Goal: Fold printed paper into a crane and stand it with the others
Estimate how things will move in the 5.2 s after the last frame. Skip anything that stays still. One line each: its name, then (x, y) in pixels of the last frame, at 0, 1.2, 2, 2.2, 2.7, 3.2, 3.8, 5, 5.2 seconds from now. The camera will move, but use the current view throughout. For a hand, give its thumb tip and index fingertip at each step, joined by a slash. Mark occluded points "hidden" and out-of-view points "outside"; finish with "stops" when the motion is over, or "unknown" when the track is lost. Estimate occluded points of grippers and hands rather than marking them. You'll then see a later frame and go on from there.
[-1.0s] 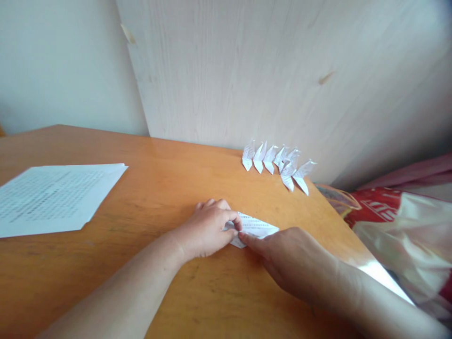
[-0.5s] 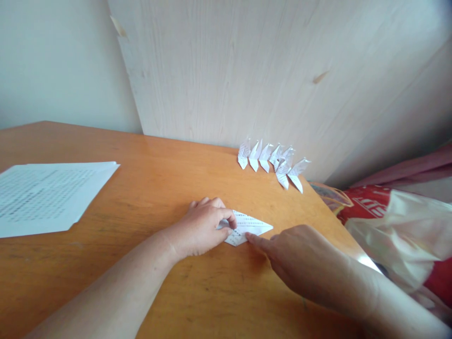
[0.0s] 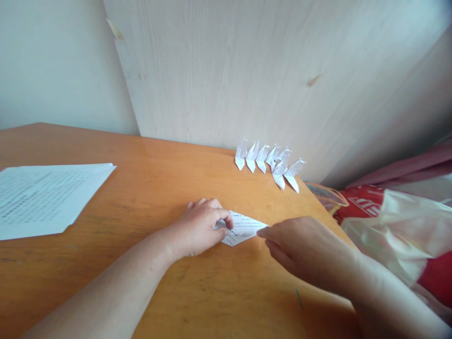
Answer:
partly folded printed paper crane: (237, 227) (227, 227) (222, 227) (223, 227) (222, 226) (223, 226) (222, 228) (230, 228) (233, 228)
left hand: (224, 230)/(232, 231) (211, 226)/(231, 230) (207, 232)/(230, 235) (207, 231)/(229, 234) (205, 232)/(225, 230) (206, 233)/(224, 229) (208, 231)/(225, 230) (215, 231)/(234, 234) (215, 232)/(232, 232)
right hand: (271, 237)/(271, 246) (235, 246)/(226, 243) (233, 249)/(218, 246) (232, 250)/(216, 246) (233, 256)/(215, 246) (231, 256)/(214, 243) (231, 252)/(210, 236) (248, 249)/(239, 247) (255, 250)/(250, 252)

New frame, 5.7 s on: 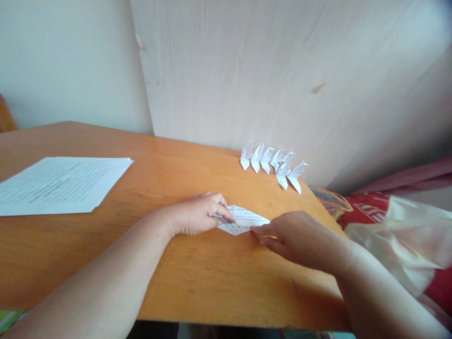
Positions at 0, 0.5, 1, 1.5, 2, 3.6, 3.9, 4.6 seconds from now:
left hand: (216, 220)/(234, 224) (216, 223)/(235, 225) (209, 221)/(231, 220) (212, 210)/(222, 210) (240, 232)/(228, 216) (223, 222)/(235, 221) (228, 217)/(232, 222) (224, 221)/(232, 224)
right hand: (263, 237)/(268, 245) (253, 214)/(253, 217) (248, 214)/(247, 207) (246, 219)/(243, 206) (242, 227)/(239, 217) (243, 228)/(236, 228) unknown

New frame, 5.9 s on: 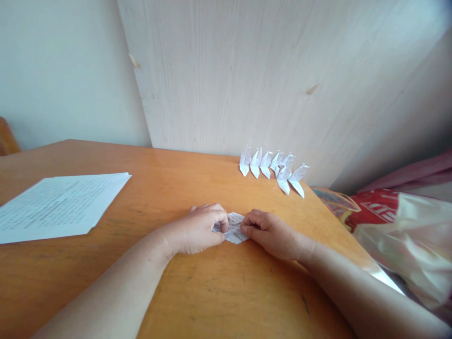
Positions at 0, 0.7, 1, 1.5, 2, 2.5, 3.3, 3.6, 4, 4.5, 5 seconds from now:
left hand: (220, 236)/(225, 235) (215, 236)/(224, 235) (215, 236)/(223, 237) (233, 233)/(229, 235) (230, 228)/(224, 234) (228, 228)/(222, 234) (225, 228)/(223, 232) (227, 228)/(230, 223) (226, 228)/(234, 225) stops
right hand: (245, 228)/(248, 237) (240, 236)/(235, 237) (240, 239)/(233, 237) (238, 234)/(237, 238) (249, 229)/(252, 235) (250, 230)/(253, 235) (250, 230)/(254, 235) (250, 230)/(253, 234) (250, 230)/(253, 233) (253, 232)/(256, 231) (265, 222)/(263, 224)

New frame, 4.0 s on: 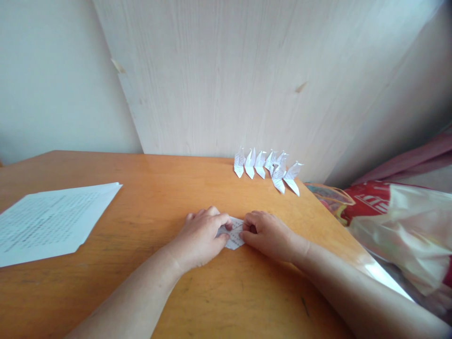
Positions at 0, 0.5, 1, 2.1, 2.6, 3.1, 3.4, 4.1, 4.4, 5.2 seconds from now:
left hand: (223, 234)/(231, 230) (224, 234)/(231, 230) (225, 235)/(231, 230) (226, 234)/(229, 230) (213, 237)/(219, 240) (213, 238)/(211, 244) (218, 231)/(214, 242) (211, 235)/(208, 243) (220, 232)/(209, 242) (208, 232)/(213, 232)
right hand: (248, 234)/(250, 237) (250, 235)/(253, 234) (262, 225)/(260, 227) (249, 252)/(234, 250) (250, 252)/(237, 250) (250, 252)/(237, 251) (250, 254)/(234, 248) (248, 252)/(238, 251) stops

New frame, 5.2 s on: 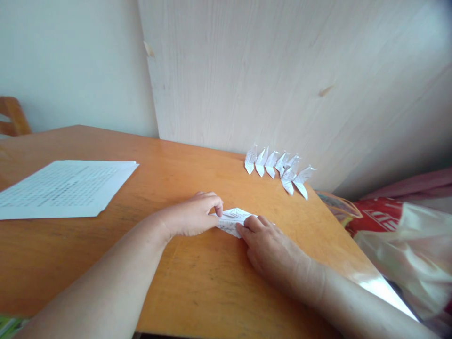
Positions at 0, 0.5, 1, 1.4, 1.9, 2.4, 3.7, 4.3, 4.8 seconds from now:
partly folded printed paper crane: (234, 221) (235, 220) (235, 221) (235, 221) (238, 221) (240, 222) (241, 222) (243, 223) (252, 211)
left hand: (216, 217)/(221, 218) (232, 224)/(231, 210) (220, 214)/(226, 206) (224, 222)/(239, 217) (233, 223)/(236, 229) (231, 224)/(236, 226) (229, 223)/(236, 213) (230, 222)/(240, 206) (236, 222)/(252, 195)
right hand: (252, 242)/(241, 240) (252, 241)/(240, 239) (252, 241)/(242, 240) (252, 241)/(239, 236) (252, 240)/(240, 236) (262, 245)/(257, 244) (258, 220)/(255, 218) (250, 220)/(252, 220) (259, 206)/(264, 206)

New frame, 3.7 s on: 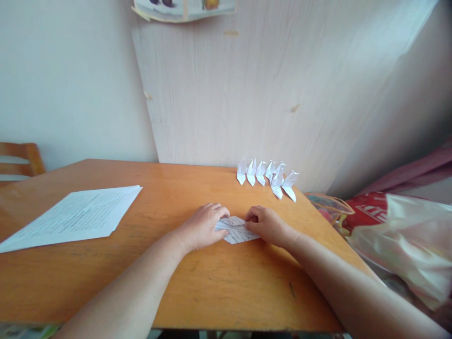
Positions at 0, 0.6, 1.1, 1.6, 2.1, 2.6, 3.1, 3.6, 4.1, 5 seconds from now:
partly folded printed paper crane: (235, 229) (236, 229) (242, 217) (228, 199) (234, 205) (237, 221) (232, 227) stops
left hand: (224, 231)/(230, 221) (225, 230)/(232, 214) (229, 229)/(239, 203) (227, 204)/(233, 201) (226, 202)/(224, 195) (216, 228)/(229, 222) (219, 235)/(225, 235) (222, 234)/(226, 236) (225, 229)/(222, 236) (223, 228)/(222, 232)
right hand: (250, 225)/(248, 224) (242, 226)/(244, 225) (247, 211)/(252, 211) (254, 197)/(253, 206) (245, 210)/(244, 206) (248, 219)/(243, 218) (245, 239)/(238, 236) (238, 236)/(237, 240) (239, 231)/(241, 237) (237, 231)/(242, 238)

